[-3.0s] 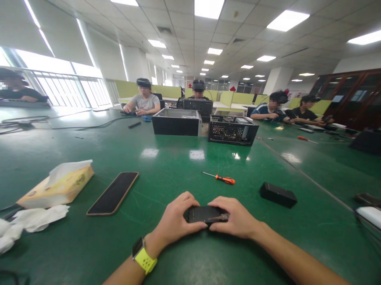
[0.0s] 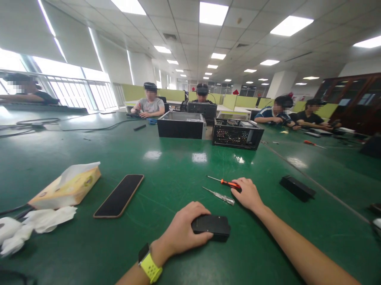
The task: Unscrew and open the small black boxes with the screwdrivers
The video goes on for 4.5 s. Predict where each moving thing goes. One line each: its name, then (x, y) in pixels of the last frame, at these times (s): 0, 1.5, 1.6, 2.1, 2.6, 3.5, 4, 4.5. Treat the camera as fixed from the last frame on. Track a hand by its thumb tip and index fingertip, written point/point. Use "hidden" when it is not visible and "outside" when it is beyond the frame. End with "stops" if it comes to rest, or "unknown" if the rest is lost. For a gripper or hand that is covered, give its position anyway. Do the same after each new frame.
orange-handled screwdriver: (229, 184) (238, 189) (238, 189) (233, 190) (233, 190) (237, 197) (232, 193) (227, 198)
right hand: (232, 188)/(231, 184) (241, 182)/(239, 182) (240, 182)/(239, 183) (237, 183)/(231, 176) (242, 185)/(233, 178) (236, 191)/(250, 194) (237, 182)/(233, 181) (230, 187)/(228, 189)

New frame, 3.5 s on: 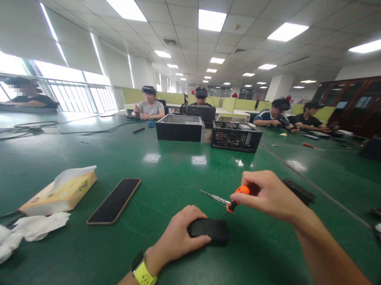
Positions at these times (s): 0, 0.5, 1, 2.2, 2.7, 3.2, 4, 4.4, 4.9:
orange-handled screwdriver: (233, 203) (228, 199) (223, 204) (220, 210) (223, 211) (226, 212) (233, 172) (232, 184) (233, 185)
clear tester screwdriver: (217, 198) (217, 198) (217, 198) (217, 198) (217, 198) (217, 198) (217, 198) (217, 198) (242, 204)
right hand: (232, 196)/(247, 199) (233, 187)/(230, 186) (226, 192)/(225, 194) (225, 205)/(219, 198) (226, 204)/(230, 203) (227, 200)/(250, 204) (240, 171)/(238, 169) (238, 192)/(237, 188) (249, 194)/(247, 198)

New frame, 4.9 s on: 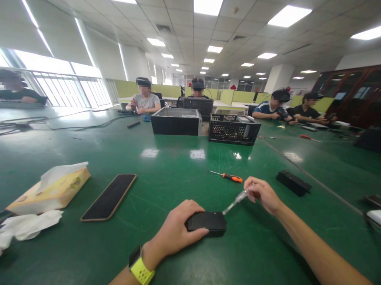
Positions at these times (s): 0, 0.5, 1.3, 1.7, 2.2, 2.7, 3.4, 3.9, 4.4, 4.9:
clear tester screwdriver: (239, 199) (241, 201) (244, 199) (241, 202) (248, 212) (254, 218) (250, 222) (239, 228) (231, 231) (262, 212)
right hand: (247, 186)/(245, 190) (248, 188)/(246, 191) (252, 187)/(251, 190) (248, 189)/(248, 193) (258, 204)/(261, 209) (262, 220)/(261, 221) (259, 215)/(266, 226) (248, 223)/(254, 231) (238, 233)/(243, 236) (251, 211)/(254, 213)

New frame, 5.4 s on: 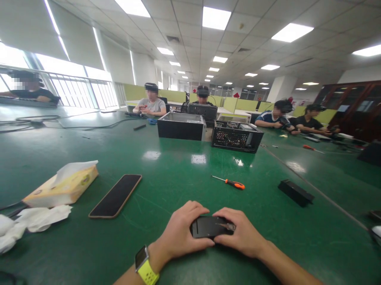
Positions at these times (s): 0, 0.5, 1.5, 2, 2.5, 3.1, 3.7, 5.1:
small black box: (296, 193) (296, 193) (296, 193) (298, 192) (260, 188) (210, 226) (209, 226) (211, 224)
small black box: (210, 227) (280, 189) stops
orange-handled screwdriver: (232, 184) (232, 184) (232, 184) (232, 184) (232, 184) (232, 184) (231, 176) (232, 184)
clear tester screwdriver: (227, 226) (294, 191) (291, 189) (315, 193) hidden hidden (235, 192) hidden
left hand: (213, 244)/(210, 215) (207, 224)/(206, 210) (204, 221)/(207, 215) (204, 222)/(207, 216) (206, 225)/(206, 201) (209, 234)/(209, 218) (209, 235)/(210, 218) (210, 230)/(210, 218)
right hand: (215, 244)/(212, 220) (278, 187)/(287, 190) (278, 184)/(289, 189) (296, 189)/(312, 193) (265, 195)/(272, 190) (246, 196)/(242, 193) (241, 183)/(239, 173) (242, 166)/(235, 165)

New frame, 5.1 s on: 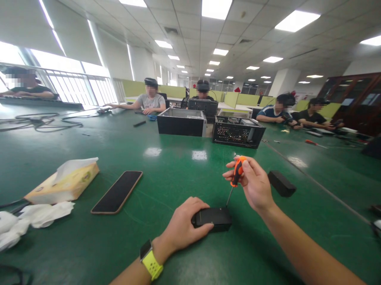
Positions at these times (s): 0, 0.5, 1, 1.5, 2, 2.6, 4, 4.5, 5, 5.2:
orange-handled screwdriver: (235, 179) (233, 179) (232, 180) (233, 181) (238, 181) (249, 192) (239, 200) (248, 195) (245, 184) (245, 185)
right hand: (244, 161)/(236, 160) (238, 166)/(230, 165) (238, 166)/(231, 165) (237, 167)/(230, 166) (230, 173)/(229, 166) (235, 182)/(232, 176) (231, 188)/(228, 182) (238, 182)/(232, 175) (238, 174)/(234, 169) (238, 174)/(235, 169)

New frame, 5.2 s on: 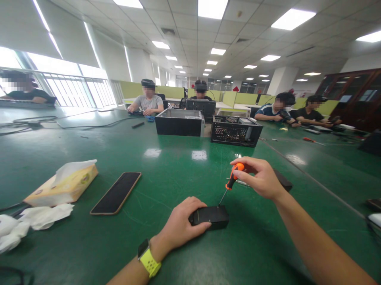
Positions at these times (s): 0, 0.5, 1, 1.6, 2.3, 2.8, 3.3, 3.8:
orange-handled screwdriver: (231, 181) (231, 182) (230, 181) (226, 192) (225, 193) (224, 195) (228, 194) (236, 189)
right hand: (234, 172)/(231, 168) (232, 174)/(230, 169) (236, 175)/(229, 166) (229, 181)/(232, 178) (228, 183)/(230, 179) (231, 187)/(224, 179) (235, 187)/(231, 182) (243, 192)/(244, 191)

